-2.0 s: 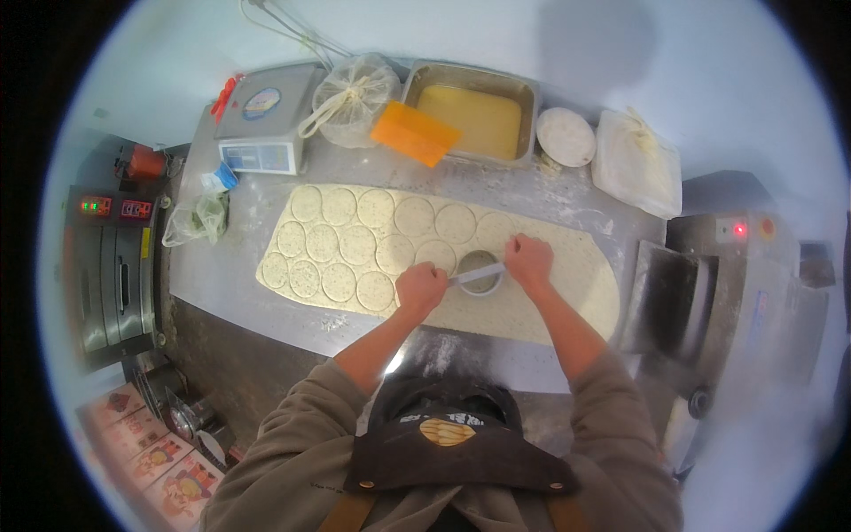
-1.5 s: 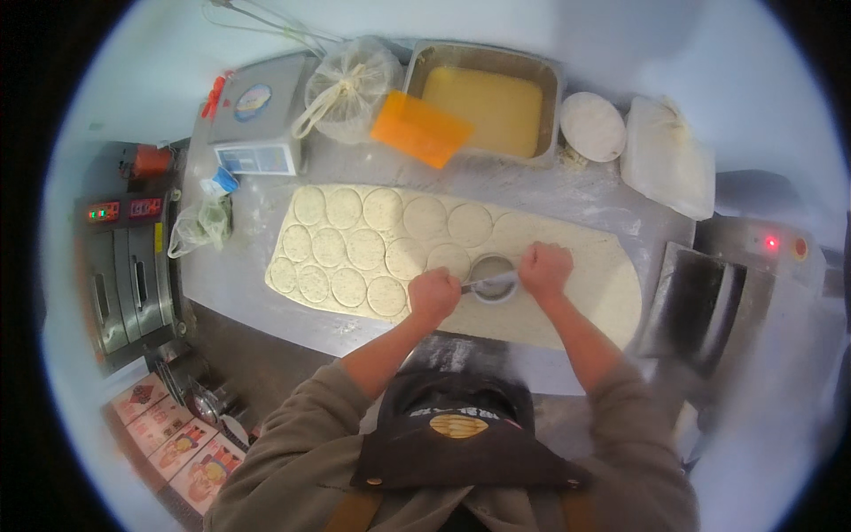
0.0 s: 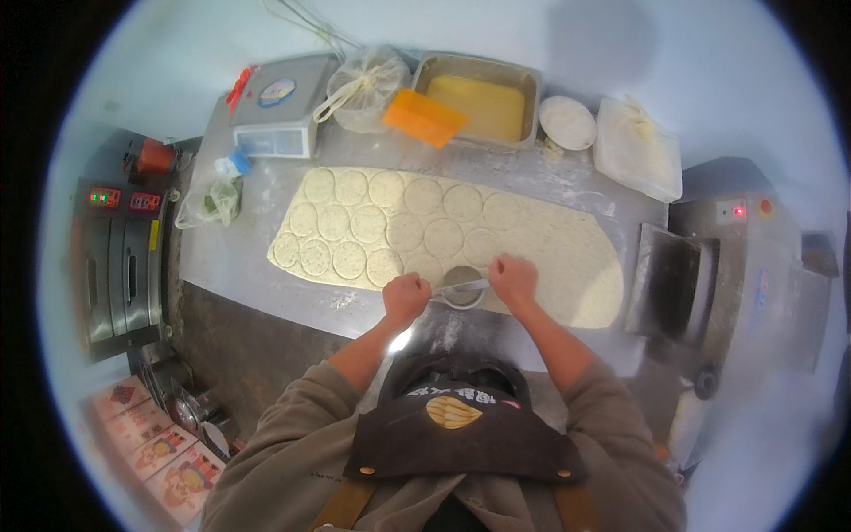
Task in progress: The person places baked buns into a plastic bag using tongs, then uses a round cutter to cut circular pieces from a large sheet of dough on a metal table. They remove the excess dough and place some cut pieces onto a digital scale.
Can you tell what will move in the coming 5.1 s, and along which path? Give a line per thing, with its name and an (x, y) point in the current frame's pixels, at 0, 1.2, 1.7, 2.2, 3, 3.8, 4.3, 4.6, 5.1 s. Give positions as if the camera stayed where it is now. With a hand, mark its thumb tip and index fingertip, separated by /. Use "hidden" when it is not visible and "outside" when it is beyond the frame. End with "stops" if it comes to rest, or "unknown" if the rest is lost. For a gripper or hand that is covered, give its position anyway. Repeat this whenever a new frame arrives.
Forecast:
round metal dough cutter with bar handle: (463, 287) (464, 291) (531, 237) (540, 226) (538, 230) (522, 265) stops
left hand: (422, 280)/(417, 288) (427, 293)/(421, 297) (496, 229)/(489, 238) (507, 218)/(500, 226) (504, 228)/(497, 236) (484, 265)/(477, 274) (485, 257)/(480, 266) (487, 256)/(481, 264) (489, 262)/(479, 272)
right hand: (496, 261)/(501, 268) (494, 271)/(503, 277) (568, 210)/(572, 219) (573, 199)/(576, 207) (573, 207)/(576, 215) (558, 236)/(562, 244) (555, 228)/(558, 234) (556, 229)/(560, 236) (539, 245)/(547, 253)

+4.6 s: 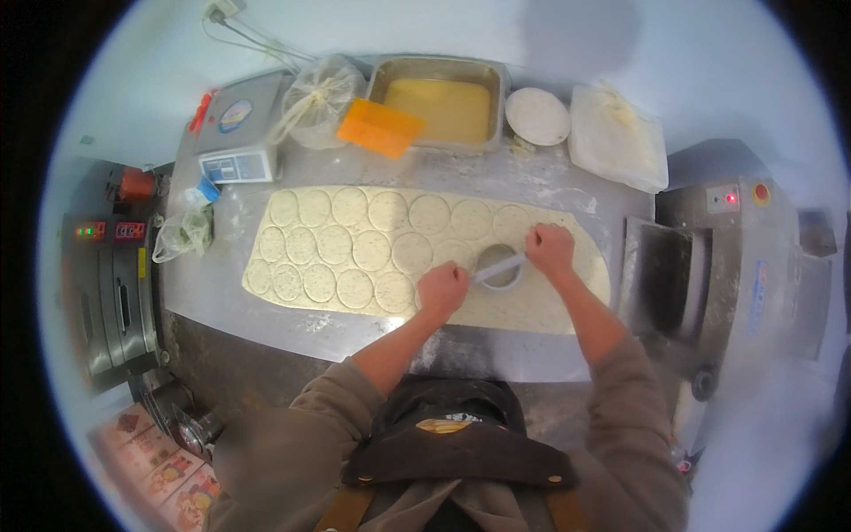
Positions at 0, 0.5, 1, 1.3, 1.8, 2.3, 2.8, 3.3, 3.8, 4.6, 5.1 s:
round metal dough cutter with bar handle: (499, 267) (495, 272) (494, 267) (492, 294) (476, 304) (476, 304) (478, 310) (477, 305) (532, 262) (549, 236) (548, 240)
left hand: (460, 268)/(455, 276) (463, 273)/(454, 284) (463, 268)/(456, 279) (457, 297)/(449, 303) (438, 298)/(430, 305) (435, 299)/(429, 306) (440, 307)/(433, 311) (441, 300)/(434, 306) (497, 266)/(489, 270) (512, 238)/(504, 246) (514, 244)/(506, 252)
right hand: (533, 232)/(537, 240) (515, 251)/(525, 259) (517, 248)/(526, 254) (521, 277)/(529, 284) (512, 285)/(516, 291) (504, 281)/(511, 285) (507, 288)/(517, 294) (507, 284)/(516, 290) (565, 231)/(570, 237) (573, 203)/(575, 209) (575, 209)/(578, 215)

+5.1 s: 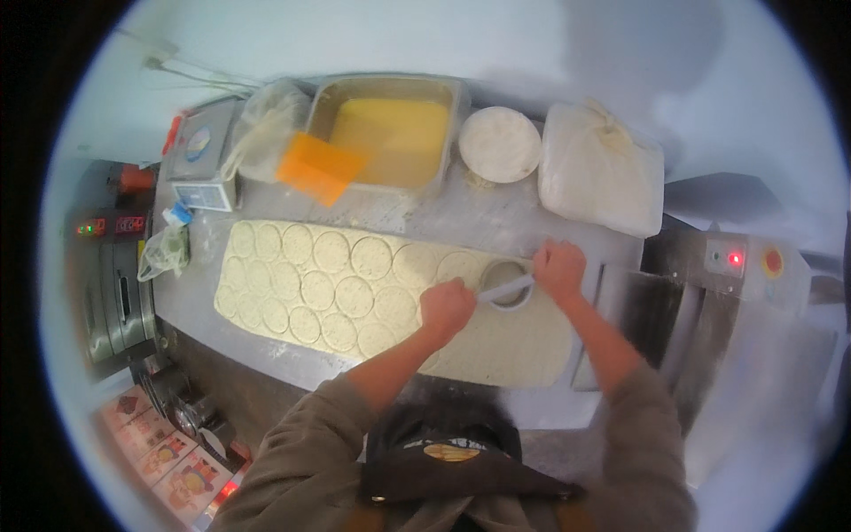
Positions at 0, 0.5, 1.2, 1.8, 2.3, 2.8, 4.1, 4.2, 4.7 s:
round metal dough cutter with bar handle: (505, 286) (507, 283) (486, 323) (488, 317) (487, 319) (484, 321) (464, 353) stops
left hand: (466, 289)/(458, 295) (465, 287)/(459, 294) (443, 327)/(438, 332) (444, 322)/(440, 328) (444, 319)/(439, 325) (441, 320)/(435, 325) (422, 354)/(417, 357) stops
right hand: (542, 252)/(546, 258) (545, 247)/(550, 255) (522, 287)/(527, 292) (521, 280)/(526, 284) (523, 283)/(528, 289) (521, 290)/(526, 297) (498, 322)/(503, 325) stops

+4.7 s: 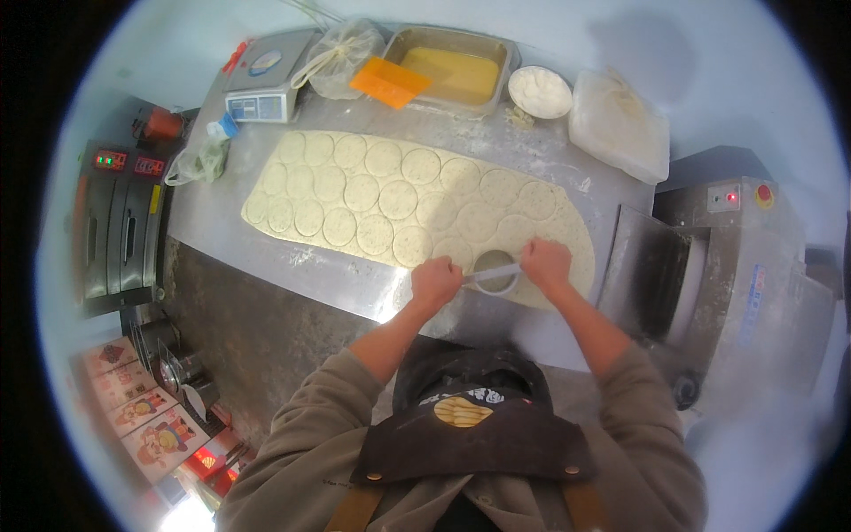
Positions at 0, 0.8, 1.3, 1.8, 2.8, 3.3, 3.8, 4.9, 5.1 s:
round metal dough cutter with bar handle: (496, 273) (492, 276) (538, 261) (564, 232) (563, 236) (564, 232) (547, 265) (545, 269) (536, 284)
left hand: (454, 265)/(448, 272) (453, 272)/(446, 278) (502, 253)/(493, 258) (528, 225)/(522, 233) (526, 234)/(518, 240) (527, 230)/(519, 236) (508, 259)/(502, 265) (505, 262)/(498, 268) (496, 274)/(488, 279)
right hand: (530, 244)/(534, 253) (521, 258)/(529, 267) (576, 232)/(579, 241) (597, 206)/(597, 213) (595, 213)/(597, 220) (599, 207)/(602, 216) (583, 238)/(586, 245) (581, 240)/(584, 246) (574, 259)/(576, 268)

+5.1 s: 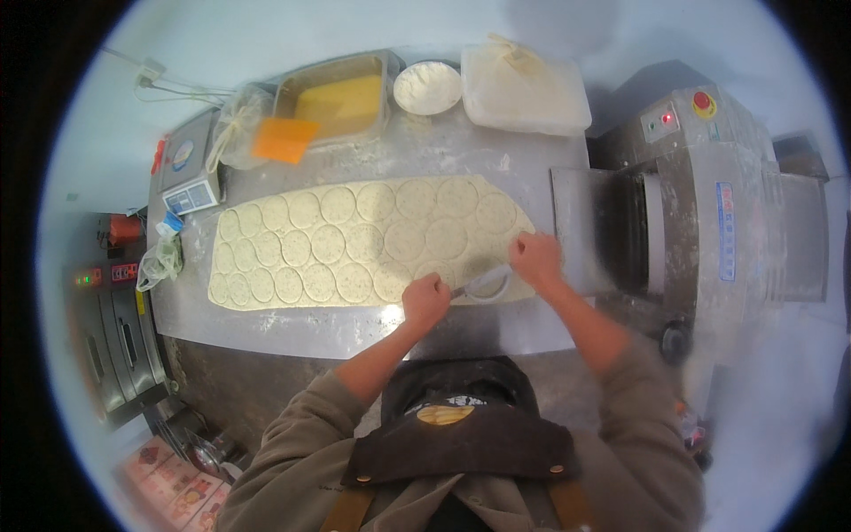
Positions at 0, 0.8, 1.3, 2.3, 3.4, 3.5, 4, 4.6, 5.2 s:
round metal dough cutter with bar handle: (484, 279) (478, 285) (478, 284) (518, 250) (490, 256) (489, 256) (489, 255) (488, 256) (481, 284)
left hand: (442, 283)/(436, 289) (434, 289)/(431, 295) (435, 288)/(432, 293) (479, 254)/(473, 261) (449, 266)/(444, 273) (448, 264)/(444, 272) (447, 262)/(442, 271) (446, 261)/(440, 270) (438, 283)/(431, 291)
right hand: (516, 242)/(522, 250) (536, 250)/(533, 257) (536, 249)/(533, 254) (572, 215)/(568, 218) (543, 214)/(539, 219) (541, 213)/(538, 217) (542, 215)/(539, 219) (539, 217)/(540, 219) (523, 245)/(527, 247)

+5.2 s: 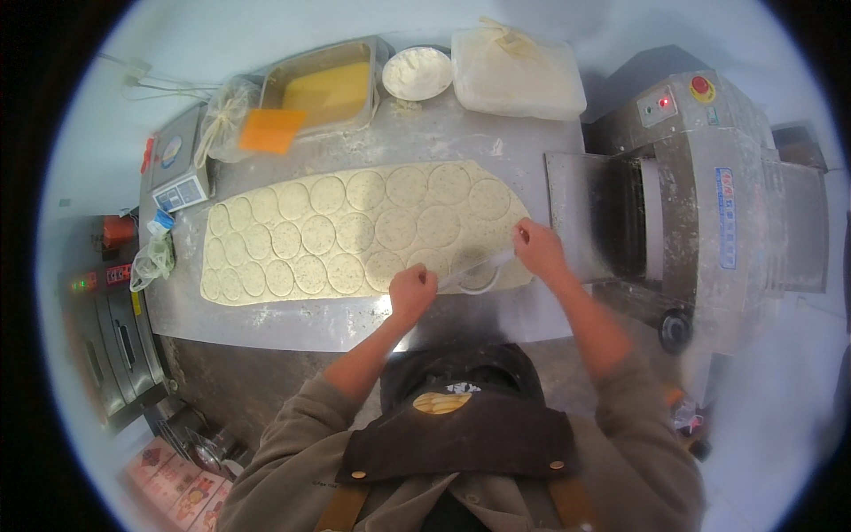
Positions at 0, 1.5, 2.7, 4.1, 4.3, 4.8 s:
round metal dough cutter with bar handle: (475, 271) (474, 273) (472, 277) (514, 252) (514, 263) (514, 266)
left hand: (431, 272)/(424, 280) (429, 270)/(424, 278) (428, 283)/(423, 290) (471, 254)/(464, 263) (471, 265)/(465, 273) (471, 267)/(464, 275)
right hand: (517, 231)/(521, 233) (514, 237)/(519, 242) (503, 248)/(512, 254) (547, 212)/(551, 221) (551, 227)/(554, 235) (553, 234)/(555, 241)

